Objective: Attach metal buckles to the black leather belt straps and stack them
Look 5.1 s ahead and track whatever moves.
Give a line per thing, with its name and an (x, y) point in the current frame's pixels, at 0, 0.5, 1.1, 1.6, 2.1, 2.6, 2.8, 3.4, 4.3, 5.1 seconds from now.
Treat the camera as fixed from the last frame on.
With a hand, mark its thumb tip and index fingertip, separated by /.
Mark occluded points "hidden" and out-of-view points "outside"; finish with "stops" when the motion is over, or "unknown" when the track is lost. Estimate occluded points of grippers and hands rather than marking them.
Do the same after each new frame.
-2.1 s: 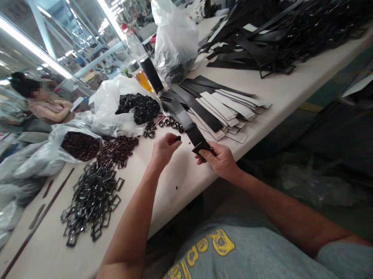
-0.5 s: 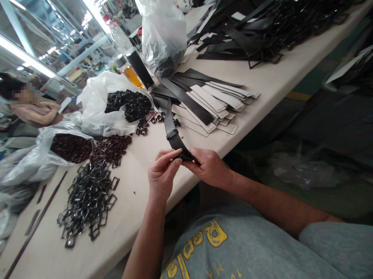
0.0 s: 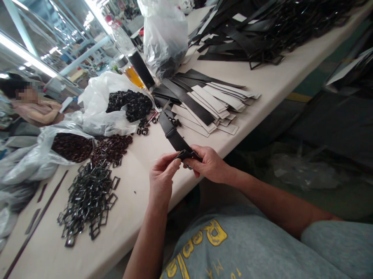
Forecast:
black leather strap with buckle: (172, 134) (172, 134) (176, 135) (165, 149) (167, 151) (169, 148) (169, 148) (166, 145) (174, 148) (176, 144)
small black keeper loop: (181, 156) (182, 158) (189, 154) hidden hidden hidden hidden hidden hidden hidden
left hand: (180, 161)/(178, 156) (183, 162)/(182, 158) (180, 153)/(180, 159) (171, 151)/(179, 148) (178, 158)/(185, 154) (176, 163)/(183, 149) (179, 164)/(182, 150) (172, 157)/(183, 151) (181, 163)/(188, 152) (186, 162)/(174, 159)
right hand: (180, 163)/(187, 163) (185, 162)/(189, 162) (188, 159)/(193, 163) (186, 166)/(186, 167) (183, 164)/(185, 169) (183, 160)/(186, 168) (182, 162)/(185, 170) (182, 162)/(185, 166) (183, 164)/(190, 172) (186, 161)/(191, 166)

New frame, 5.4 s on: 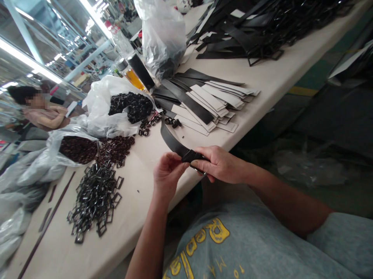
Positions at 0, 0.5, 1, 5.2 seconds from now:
left hand: (190, 164)/(178, 161) (186, 167)/(181, 166) (182, 168)/(180, 168) unknown
right hand: (189, 165)/(196, 168) (190, 161)/(198, 167) (188, 163)/(196, 169) (223, 80)/(225, 77)

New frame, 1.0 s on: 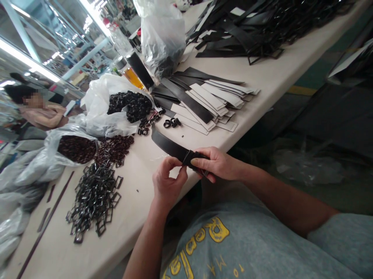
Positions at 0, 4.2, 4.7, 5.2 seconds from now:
black leather strap: (214, 78) (214, 78) (213, 74) (168, 70)
right hand: (187, 162)/(195, 168) (223, 78)/(225, 75) (212, 78)/(216, 78) (194, 104)/(189, 95)

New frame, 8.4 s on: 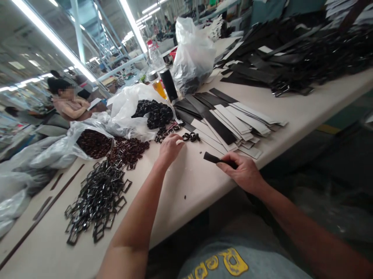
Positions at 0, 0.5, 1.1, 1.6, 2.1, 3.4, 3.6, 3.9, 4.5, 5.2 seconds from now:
black leather strap: (223, 162) (222, 161) (209, 172) (212, 197) (210, 221) (204, 214) (217, 200) (220, 201) (208, 217) (209, 224)
small black keeper loop: (186, 137) (186, 138) (193, 163) (200, 188) hidden hidden hidden hidden hidden (197, 212)
rectangular metal buckle: hidden hidden hidden hidden hidden (114, 193) (114, 193) (124, 187) (142, 176) (171, 188)
left hand: (183, 144)/(185, 142) (186, 133)/(186, 140) (194, 158)/(191, 157) (204, 180)/(199, 177) (189, 215)/(196, 210) (177, 215)/(187, 203) (137, 193)/(140, 187) (126, 187)/(131, 183) (140, 179)/(140, 165) (167, 192)/(159, 187)
right hand: (218, 163)/(221, 165) (218, 161)/(221, 164) (208, 173)/(211, 176) (212, 194)/(210, 196) (211, 220)/(206, 222) (200, 214)/(207, 221) (204, 192)/(209, 200) (201, 187)/(206, 193) (190, 203)/(190, 208) (187, 200)/(182, 203)

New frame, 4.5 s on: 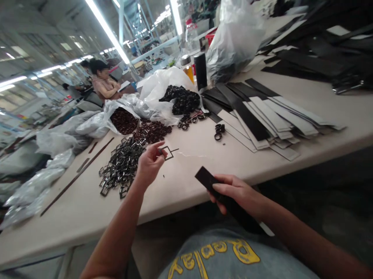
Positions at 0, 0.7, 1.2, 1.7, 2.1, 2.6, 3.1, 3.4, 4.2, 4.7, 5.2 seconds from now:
black leather strap: (227, 201) (228, 207) (227, 204) (219, 190) (208, 185) (207, 190) (210, 185) (209, 184) (222, 189) (222, 194) (326, 151)
rectangular metal buckle: (167, 153) (198, 166) (204, 172) (211, 178) (207, 177) (199, 175) (208, 178) (206, 177) (217, 180) (216, 194) hidden
left hand: (164, 156)/(165, 144) (191, 171)/(185, 164) (193, 179)/(191, 174) (195, 189)/(205, 173) (201, 183)/(196, 171) (193, 179)/(188, 174) (204, 181)/(200, 176) (200, 176)/(197, 168) (207, 193)/(210, 177) (206, 188)/(205, 191) (226, 202)/(242, 204)
right hand: (211, 185)/(209, 191) (210, 182)/(203, 184) (210, 177)/(203, 181) (208, 180)/(206, 188) (203, 187)/(207, 191) (212, 196)/(214, 204) (208, 190)/(210, 198) (208, 190)/(210, 199) (213, 187)/(216, 196) (218, 198)/(227, 206) (241, 188)/(256, 198)

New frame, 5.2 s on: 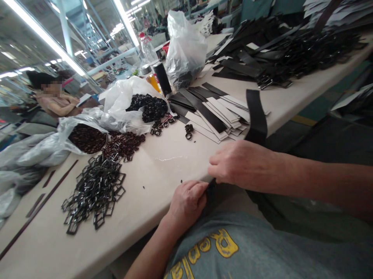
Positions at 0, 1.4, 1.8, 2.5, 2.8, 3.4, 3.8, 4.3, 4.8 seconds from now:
black leather strap: (255, 132) (199, 122) (195, 123) (198, 122) (199, 121) (197, 122) stops
left hand: (203, 193)/(215, 190) (179, 168)/(182, 167) (117, 175)/(119, 177) (132, 154)/(131, 156) (168, 141)/(169, 140) (121, 153)/(122, 155) (138, 143)/(139, 144) (168, 127)/(168, 127) (188, 144)/(184, 149)
right hand: (208, 177)/(221, 182) (204, 141)/(200, 148) (200, 144)/(199, 150) (203, 143)/(200, 150) (204, 143)/(200, 151) (203, 143)/(199, 151) (200, 144)/(198, 151) (202, 144)/(198, 151) (205, 144)/(195, 143)

